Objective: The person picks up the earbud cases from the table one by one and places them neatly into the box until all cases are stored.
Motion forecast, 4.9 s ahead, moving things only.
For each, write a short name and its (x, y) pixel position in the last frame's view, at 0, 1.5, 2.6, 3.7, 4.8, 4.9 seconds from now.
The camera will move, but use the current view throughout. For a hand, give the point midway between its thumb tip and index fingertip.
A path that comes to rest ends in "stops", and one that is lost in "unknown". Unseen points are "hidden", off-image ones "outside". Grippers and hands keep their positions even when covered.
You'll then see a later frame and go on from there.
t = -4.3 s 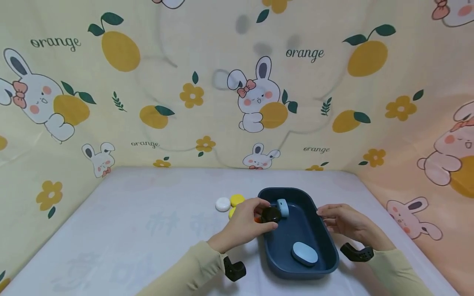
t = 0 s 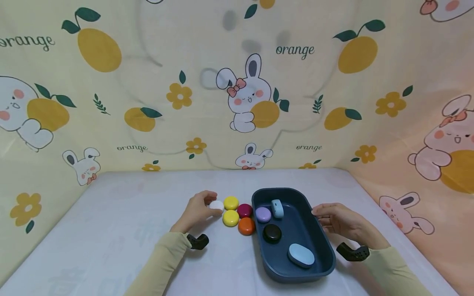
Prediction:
white round earbud case: (216, 206) (216, 207) (215, 199) (232, 196) (268, 222) (270, 224)
left hand: (224, 203) (225, 207) (224, 198) (240, 196) (277, 222) (279, 225)

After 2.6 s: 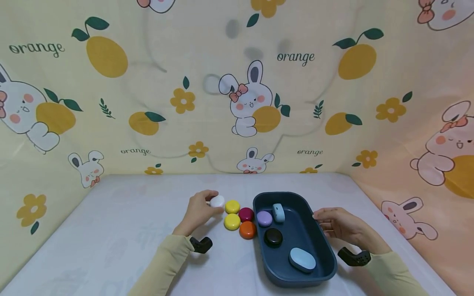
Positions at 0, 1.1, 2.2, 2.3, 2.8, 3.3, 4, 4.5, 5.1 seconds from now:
white round earbud case: (217, 201) (233, 199) (269, 225) (271, 227) (277, 233) (278, 259) stops
left hand: (225, 201) (242, 199) (278, 225) (280, 228) (287, 232) (289, 230) (236, 206) (221, 213) (227, 215)

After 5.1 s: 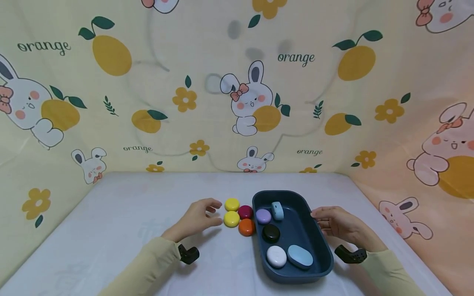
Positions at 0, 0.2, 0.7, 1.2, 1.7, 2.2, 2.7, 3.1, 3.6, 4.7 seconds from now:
yellow round earbud case: (232, 219) (232, 219) (232, 219) (231, 218) (232, 218) (231, 219) (231, 219) (231, 219) (231, 218) (234, 209)
left hand: (227, 213) (230, 213) (235, 214) (237, 214) (239, 218) (239, 220) (239, 220) (239, 220) (239, 219) (242, 210)

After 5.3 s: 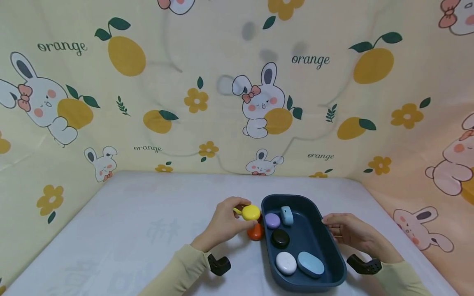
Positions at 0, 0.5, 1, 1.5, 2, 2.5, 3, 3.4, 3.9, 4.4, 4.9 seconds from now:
yellow round earbud case: (251, 213) (261, 217) (286, 226) (294, 232) (302, 241) stops
left hand: (259, 212) (270, 217) (293, 226) (302, 231) (297, 226) (286, 213) (269, 201) (257, 207) (254, 217) (259, 224) (261, 227)

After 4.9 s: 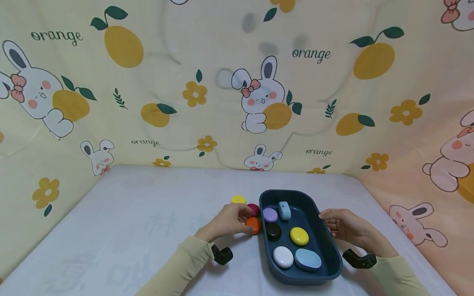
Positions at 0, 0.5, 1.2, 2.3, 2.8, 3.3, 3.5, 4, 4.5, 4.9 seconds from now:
orange round earbud case: (253, 225) (253, 228) (251, 226) (245, 209) (247, 209) (252, 208) (258, 209) (274, 212) (280, 214) (285, 217)
left hand: (259, 222) (260, 230) (260, 227) (254, 209) (255, 208) (260, 208) (268, 209) (282, 212) (288, 214) (293, 217)

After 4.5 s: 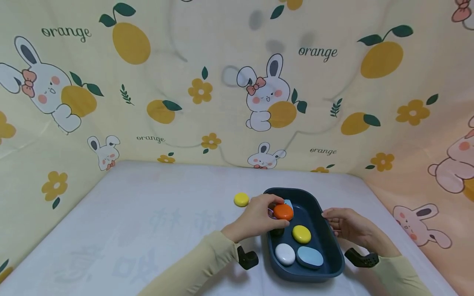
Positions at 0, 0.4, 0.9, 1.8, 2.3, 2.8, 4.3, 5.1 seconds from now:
orange round earbud case: (283, 212) (288, 215) (290, 220) (297, 241) stops
left hand: (291, 212) (296, 215) (298, 221) (299, 219) (285, 204) (260, 192) (248, 192) (249, 194)

